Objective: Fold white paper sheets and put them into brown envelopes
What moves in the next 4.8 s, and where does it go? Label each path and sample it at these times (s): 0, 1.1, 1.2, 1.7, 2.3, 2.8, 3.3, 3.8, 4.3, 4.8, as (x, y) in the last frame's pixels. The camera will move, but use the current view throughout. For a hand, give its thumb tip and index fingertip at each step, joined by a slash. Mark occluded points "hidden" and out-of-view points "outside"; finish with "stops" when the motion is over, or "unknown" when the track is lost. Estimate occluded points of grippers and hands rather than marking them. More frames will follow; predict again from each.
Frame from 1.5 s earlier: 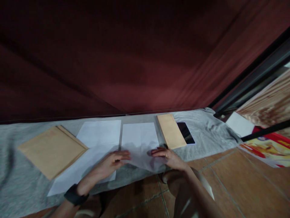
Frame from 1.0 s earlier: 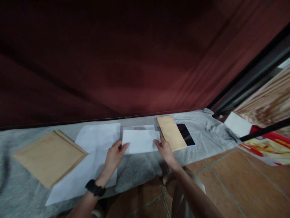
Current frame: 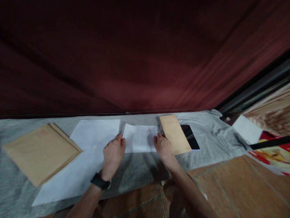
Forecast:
left hand: (122, 140)/(121, 140) (123, 139)/(122, 137) (123, 139)/(122, 138) (129, 140)/(130, 132) (127, 138)/(123, 129) (126, 141)/(119, 134) (142, 140)/(140, 130) (138, 139)/(135, 130) (136, 140)/(136, 131) (139, 137)/(137, 128)
right hand: (156, 138)/(158, 137) (142, 138)/(144, 129) (140, 139)/(142, 130) (140, 141)/(141, 131) (141, 140)/(141, 131) (142, 140)/(141, 132) (142, 141)/(141, 132) (147, 135)/(149, 128) (140, 136)/(141, 129) (144, 137)/(148, 128)

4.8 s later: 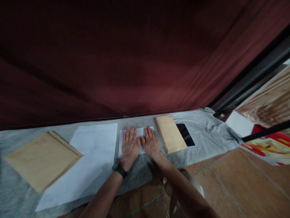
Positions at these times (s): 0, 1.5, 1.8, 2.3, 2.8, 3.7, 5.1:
white paper sheet: (138, 141) (139, 141) (139, 141) (139, 142) (139, 142) (139, 143) (146, 141)
left hand: (136, 139)/(135, 130) (134, 140)/(128, 131) (135, 141)/(131, 131) (137, 144)/(133, 135) (138, 144)/(133, 135) (138, 144)/(133, 134) (132, 132)/(136, 131)
right hand: (142, 138)/(145, 130) (144, 137)/(149, 128) (144, 137)/(149, 128) (144, 136)/(147, 128) (145, 131)/(143, 127) (147, 131)/(145, 128) (161, 136)/(154, 133)

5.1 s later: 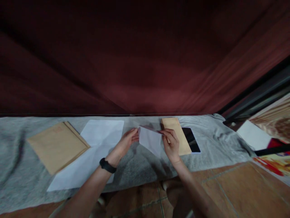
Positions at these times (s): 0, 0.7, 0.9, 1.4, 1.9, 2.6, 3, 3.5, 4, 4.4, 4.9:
white paper sheet: (150, 140) (139, 128) (140, 133) (140, 143) (143, 146) stops
left hand: (138, 130)/(141, 130) (134, 131)/(132, 128) (127, 132)/(126, 127) (130, 138)/(131, 130) (130, 142)/(134, 132) (145, 144)/(143, 135) (141, 145)/(141, 135) (138, 142)/(137, 132) (142, 144)/(143, 134) (140, 144)/(141, 135) (139, 144)/(135, 134)
right hand: (165, 137)/(159, 133) (155, 136)/(151, 131) (158, 139)/(149, 134) (148, 156)/(143, 149) (144, 145)/(143, 137) (146, 146)/(144, 136) (145, 142)/(146, 134) (146, 140)/(149, 131) (149, 140)/(153, 131) (145, 142)/(146, 133) (146, 142)/(151, 133)

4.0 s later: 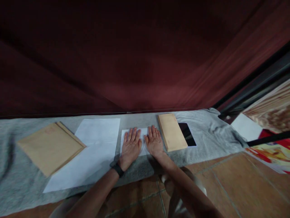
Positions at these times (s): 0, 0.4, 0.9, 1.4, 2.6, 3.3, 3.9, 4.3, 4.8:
left hand: (139, 141)/(140, 131) (137, 141)/(138, 132) (136, 141)/(132, 131) (137, 141)/(131, 131) (138, 145)/(137, 135) (138, 145)/(135, 134) (138, 145)/(136, 134) (139, 145)/(135, 134) (134, 139)/(129, 129)
right hand: (146, 137)/(150, 128) (142, 139)/(142, 130) (143, 139)/(148, 129) (144, 139)/(149, 129) (141, 141)/(140, 133) (145, 137)/(151, 128) (147, 130)/(146, 127) (146, 131)/(146, 128) (149, 129)/(147, 129)

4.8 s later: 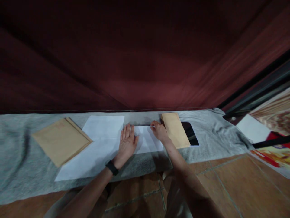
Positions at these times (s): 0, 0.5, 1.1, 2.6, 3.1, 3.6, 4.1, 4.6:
white paper sheet: (144, 139) (142, 129) (143, 137) (142, 138) (145, 140) (142, 122) (142, 132) (143, 145)
left hand: (137, 136)/(133, 126) (130, 125)/(130, 125) (128, 147)/(135, 147) (141, 144)/(134, 132) (140, 145)/(136, 133) (130, 128)/(121, 117) (127, 138)/(137, 134) (125, 155)/(140, 152)
right hand: (152, 127)/(150, 127) (154, 122)/(153, 124) (156, 145)/(153, 146) (148, 131)/(147, 124) (147, 128)/(145, 128) (156, 117)/(155, 118) (156, 128)/(155, 130) (158, 150)/(147, 148)

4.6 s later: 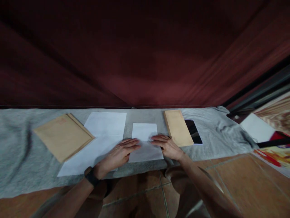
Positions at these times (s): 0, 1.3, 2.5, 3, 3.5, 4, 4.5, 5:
white paper sheet: (145, 142) (145, 132) stops
left hand: (128, 152)/(142, 149) (134, 134)/(133, 137) (134, 131)/(132, 134) (145, 135)/(143, 126) (142, 135)/(137, 125) (140, 135)/(138, 126) (138, 135)/(135, 125) (145, 137)/(142, 127)
right hand: (160, 148)/(150, 145) (155, 134)/(158, 127) (144, 135)/(145, 127) (146, 136)/(146, 127) (152, 133)/(156, 125) (142, 134)/(143, 125) (148, 133)/(152, 124) (149, 133)/(153, 124)

